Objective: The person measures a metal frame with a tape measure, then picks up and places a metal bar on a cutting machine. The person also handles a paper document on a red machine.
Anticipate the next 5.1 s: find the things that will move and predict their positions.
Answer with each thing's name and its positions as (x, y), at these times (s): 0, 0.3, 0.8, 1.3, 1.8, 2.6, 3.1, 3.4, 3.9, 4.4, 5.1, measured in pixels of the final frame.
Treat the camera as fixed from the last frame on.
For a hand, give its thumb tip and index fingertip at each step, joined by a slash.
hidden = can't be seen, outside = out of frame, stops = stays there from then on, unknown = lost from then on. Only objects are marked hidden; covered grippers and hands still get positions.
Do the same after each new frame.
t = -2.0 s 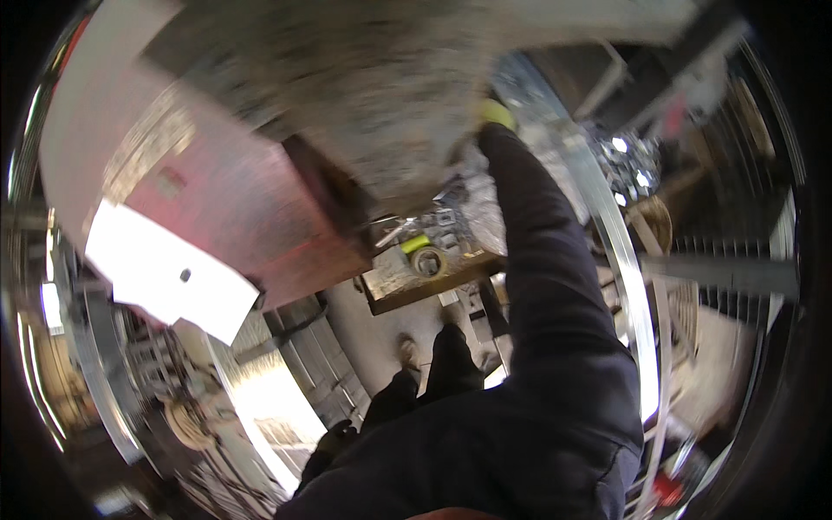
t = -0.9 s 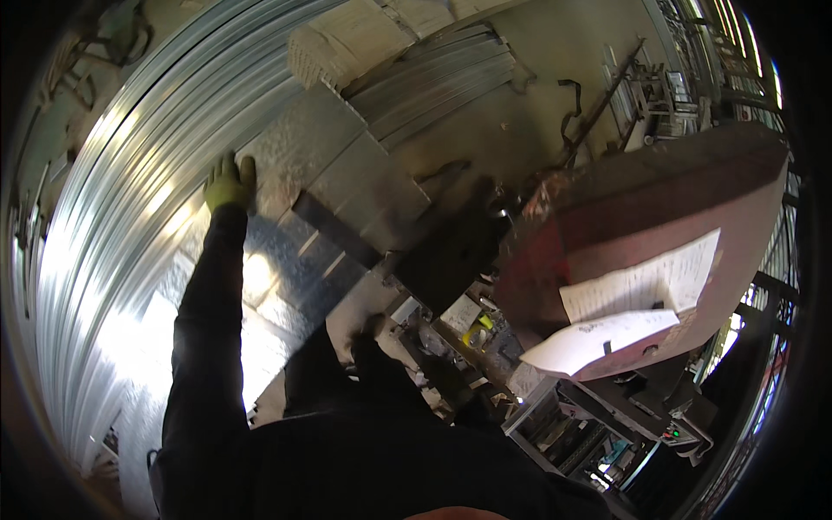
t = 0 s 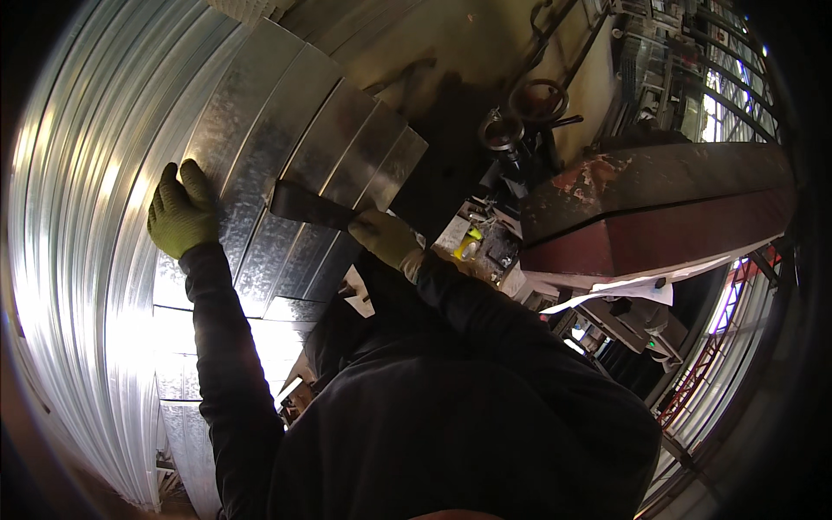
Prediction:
left hand: (191, 165)/(170, 166) (184, 169)/(166, 170) (190, 162)/(176, 163) (252, 188)/(223, 171) (323, 221)/(292, 198) (403, 216)/(368, 169) (561, 78)/(557, 46) outside outside unknown
right hand: (351, 230)/(354, 225) (348, 234)/(350, 230) (346, 240)/(346, 228) (518, 313)/(515, 296) (593, 326)/(608, 311) (683, 325)/(700, 306) unknown

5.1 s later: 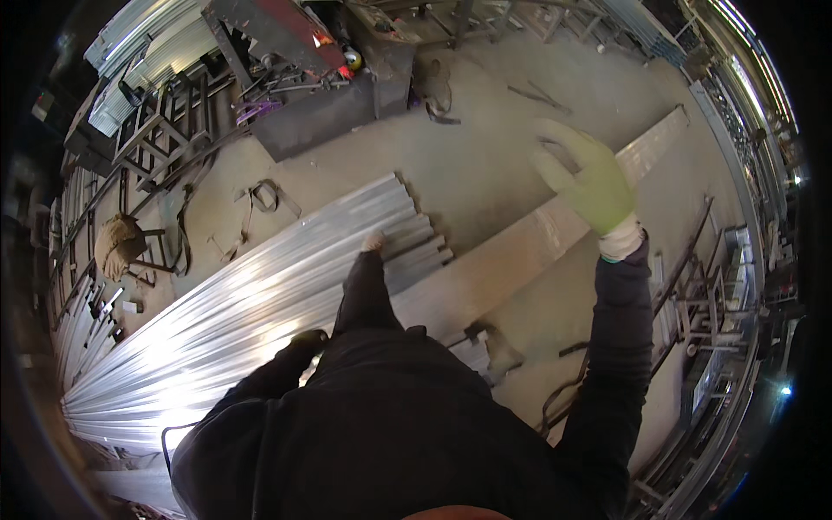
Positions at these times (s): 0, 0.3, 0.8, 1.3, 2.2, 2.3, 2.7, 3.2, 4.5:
red and black tape measure: hidden hidden hidden (379, 39) (338, 211) (336, 242) (287, 281) (218, 357) (130, 430)
left hand: (328, 338)/(322, 337) (290, 78)/(283, 63) outside outside (336, 214)/(336, 211) (338, 243)/(334, 244) (296, 275)/(279, 285) (226, 357)/(242, 359) (198, 513)/(196, 507)
right hand: (546, 162)/(546, 131) (421, 52)/(425, 38) (393, 35)/(394, 19) (378, 42)/(378, 35) (350, 200)/(319, 227) (342, 230)/(313, 257) (271, 290)/(285, 299) (212, 359)/(223, 365) (139, 409)/(145, 405)

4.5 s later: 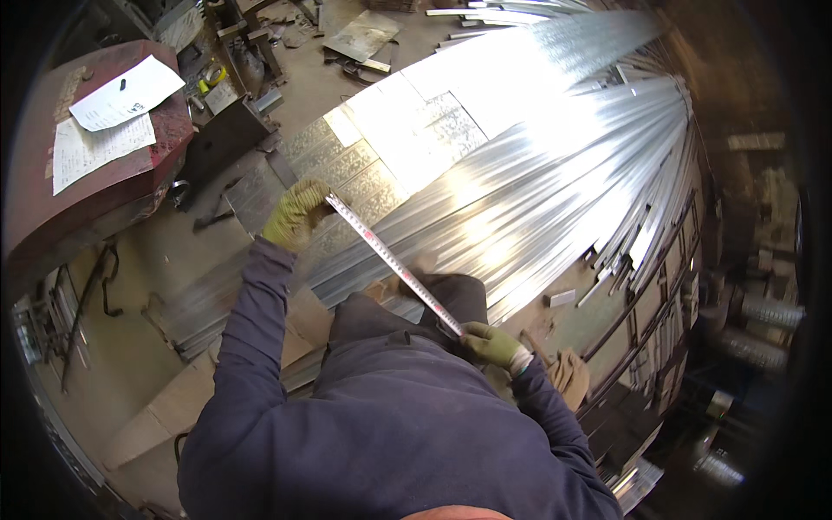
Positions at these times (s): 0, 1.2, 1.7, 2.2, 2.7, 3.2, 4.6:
red and black tape measure: (468, 343) (536, 150) (538, 91) (398, 2) outside outside outside
left hand: (319, 185)/(329, 192) (357, 39)/(343, 35) (273, 27)/(261, 13) (288, 12)/(282, 7) (290, 7)/(285, 5) (289, 7)/(286, 6) (274, 17)/(269, 4)
right hand: (463, 340)/(456, 335) (535, 136)/(529, 138) (538, 76)/(532, 87) outside/(399, 2) outside outside outside

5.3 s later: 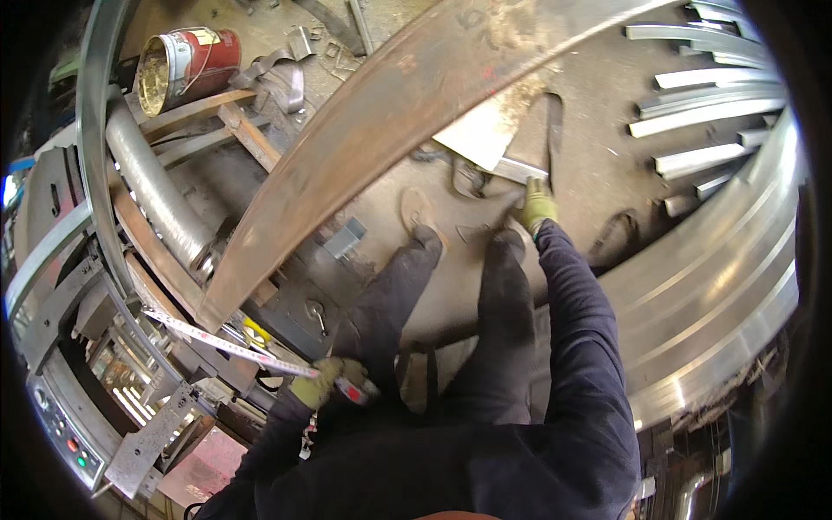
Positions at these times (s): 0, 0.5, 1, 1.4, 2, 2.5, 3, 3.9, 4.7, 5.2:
red and black tape measure: (351, 387) (375, 395) (368, 419) (351, 414) (327, 406) (176, 364) (256, 450) (211, 294) (249, 261) (255, 181)
short rectangular metal bar: (519, 172) (518, 188) (258, 378) (147, 343) stops
left hand: (339, 363)/(358, 372) (369, 369)/(389, 368) (346, 400)/(367, 391) (343, 404)/(353, 387) (309, 396)/(326, 384) (156, 347)/(151, 322) (119, 378)/(129, 348) (69, 405)/(70, 405) (62, 397)/(67, 409) (66, 398)/(69, 408)
right hand: (518, 205)/(532, 175) (529, 205)/(540, 193) (271, 409)/(282, 351) (140, 359)/(137, 330) (146, 345)/(146, 333) (164, 375)/(151, 317) (289, 410)/(301, 399) (191, 283)/(211, 279) (204, 229)/(243, 223) (216, 168)/(246, 164)

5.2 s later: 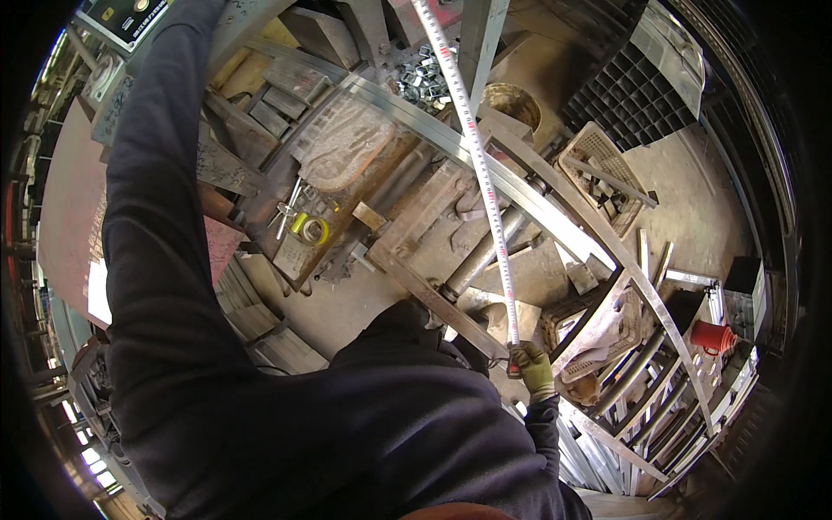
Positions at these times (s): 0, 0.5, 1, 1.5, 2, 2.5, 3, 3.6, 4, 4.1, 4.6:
red and black tape measure: (515, 363) (564, 343) (593, 287) (632, 300) (620, 292) (613, 288) stops
left hand: outside (369, 63)/(370, 34) (505, 205)/(505, 198) (490, 176)/(490, 169) (513, 221)/(532, 187) (523, 225)/(539, 197) (530, 231)/(547, 205) (527, 230)/(546, 203) (529, 232)/(547, 204) (530, 231)/(547, 203) (533, 236)/(549, 210)
right hand: (515, 349)/(511, 347) (560, 334)/(560, 337) (588, 280)/(582, 270) (619, 295)/(615, 292) (606, 278)/(606, 276) (602, 275)/(601, 272) (600, 272)/(604, 269) (600, 273)/(604, 269) (604, 271)/(605, 274) (602, 271)/(604, 274) (609, 278)/(609, 278)

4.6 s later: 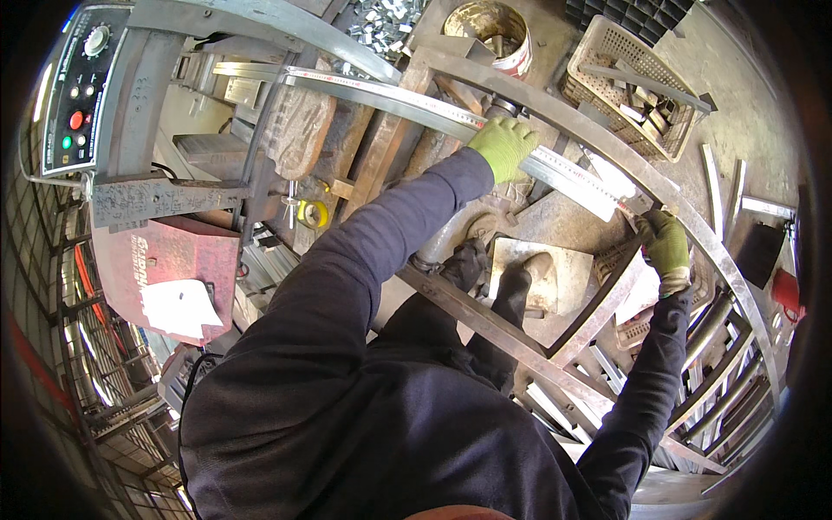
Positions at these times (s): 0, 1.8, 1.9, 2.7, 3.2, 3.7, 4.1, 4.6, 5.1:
red and black tape measure: (646, 234) (644, 238) (644, 238) (641, 241) (646, 240) (614, 363) (525, 387) (494, 366) (490, 361)
left hand: (520, 174)/(534, 135) (511, 166)/(526, 127) (511, 166)/(526, 127) (511, 168)/(528, 129) (520, 174)/(537, 129) (362, 254)/(354, 245) (358, 261)/(357, 267) (357, 247)/(357, 239) (362, 235)/(360, 230)
right hand: (641, 221)/(642, 220) (630, 211)/(634, 214) (630, 211)/(634, 214) (626, 212)/(632, 215) (635, 222)/(640, 235) (604, 343)/(603, 334) (514, 379)/(512, 376) (485, 364)/(487, 352) (481, 353)/(483, 349)

